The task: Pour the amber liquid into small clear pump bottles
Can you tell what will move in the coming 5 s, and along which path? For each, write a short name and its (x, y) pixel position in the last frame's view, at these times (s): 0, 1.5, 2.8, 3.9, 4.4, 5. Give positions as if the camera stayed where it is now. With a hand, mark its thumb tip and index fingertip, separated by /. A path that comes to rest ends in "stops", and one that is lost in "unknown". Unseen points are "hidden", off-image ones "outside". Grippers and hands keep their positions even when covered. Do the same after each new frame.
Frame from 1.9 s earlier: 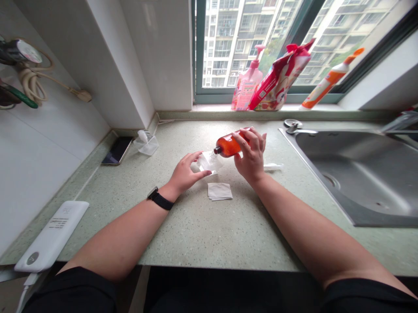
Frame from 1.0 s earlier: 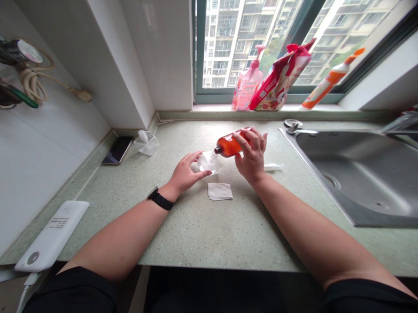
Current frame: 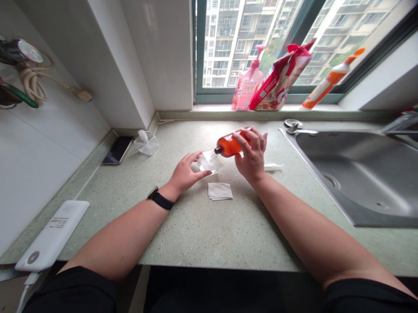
amber bottle: (232, 144) (231, 143) (242, 142) stops
small clear square bottle: (208, 163) (208, 158) (209, 161) (207, 156) (216, 168) (215, 168)
folded white tissue: (220, 191) (220, 191) (220, 191) (236, 152) (225, 161) (223, 164)
left hand: (212, 173)/(204, 153) (210, 169)/(200, 151) (207, 172)/(202, 156) (207, 168)/(198, 152) (214, 180)/(213, 159) (213, 179)/(213, 159)
right hand: (240, 150)/(231, 133) (232, 152)/(235, 132) (233, 169)/(234, 172) (242, 156)/(243, 150) (232, 168)/(223, 162) (228, 171)/(217, 166)

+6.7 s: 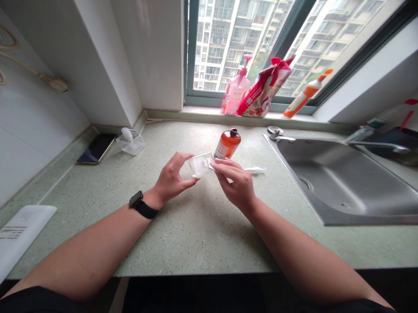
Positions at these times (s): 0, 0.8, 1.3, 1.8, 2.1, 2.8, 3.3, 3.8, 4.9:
small clear square bottle: (199, 166) (197, 164) (194, 172) (198, 168) (200, 170) (196, 158) (202, 165) stops
white pump head with tube: (256, 170) (256, 170) (256, 170) (256, 170) (256, 170) (256, 170) (257, 170) (257, 169) (236, 160)
folded white tissue: (212, 164) (211, 166) (208, 172) (220, 159) (216, 163) (201, 197) stops
left hand: (198, 177)/(196, 157) (200, 177)/(192, 157) (203, 182)/(195, 162) (201, 180)/(195, 161) (201, 182)/(197, 161) (195, 171)/(186, 154) (199, 176)/(192, 159) stops
right hand: (218, 170)/(208, 165) (216, 172)/(206, 168) (214, 176)/(201, 174) (227, 164)/(219, 158) (221, 168)/(212, 166) (203, 194)/(196, 188) (228, 160)/(224, 165) (256, 176)/(251, 167) (233, 165)/(234, 159)

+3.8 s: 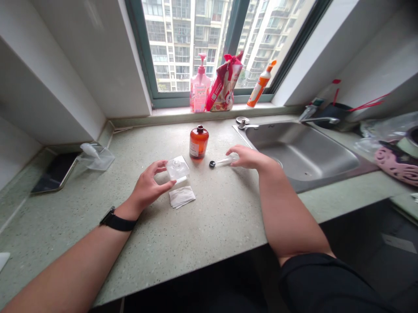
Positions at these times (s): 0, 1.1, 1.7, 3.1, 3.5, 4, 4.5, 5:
white pump head with tube: (228, 160) (201, 156) (192, 160) (180, 160) stops
right hand: (231, 166)/(225, 158) (202, 161)/(203, 155) (189, 166)/(188, 158) (197, 161)/(191, 164) (181, 170)/(175, 162) (190, 169)/(182, 165) (179, 173)/(174, 162) (185, 163)/(181, 160)

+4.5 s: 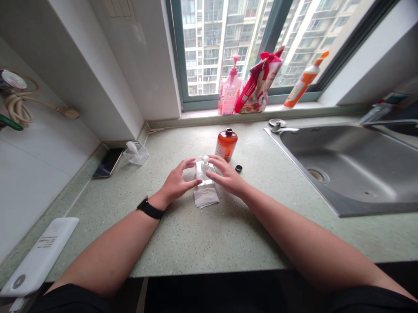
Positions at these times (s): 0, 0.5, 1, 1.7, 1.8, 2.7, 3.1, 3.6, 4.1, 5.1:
small clear square bottle: (205, 172) (205, 172) (205, 173) (202, 173) (202, 173) (267, 145) (260, 147) stops
white pump head with tube: (206, 162) (205, 161) (208, 164) (210, 164) (210, 163) (277, 134) (269, 135) stops
left hand: (203, 182)/(196, 161) (202, 183)/(196, 160) (203, 184)/(198, 161) (207, 185)/(197, 162) (207, 185)/(197, 163) (199, 178)/(192, 157) (199, 177)/(193, 159) (199, 177)/(195, 161) (196, 175)/(193, 159) (143, 155)/(120, 146)
right hand: (205, 174)/(201, 163) (212, 165)/(208, 162) (207, 173)/(202, 165) (203, 170)/(208, 167) (203, 170)/(208, 167) (273, 133)/(274, 133) (264, 136)/(265, 135) (263, 135)/(265, 134) (279, 133)/(276, 127) (231, 159)/(226, 160)

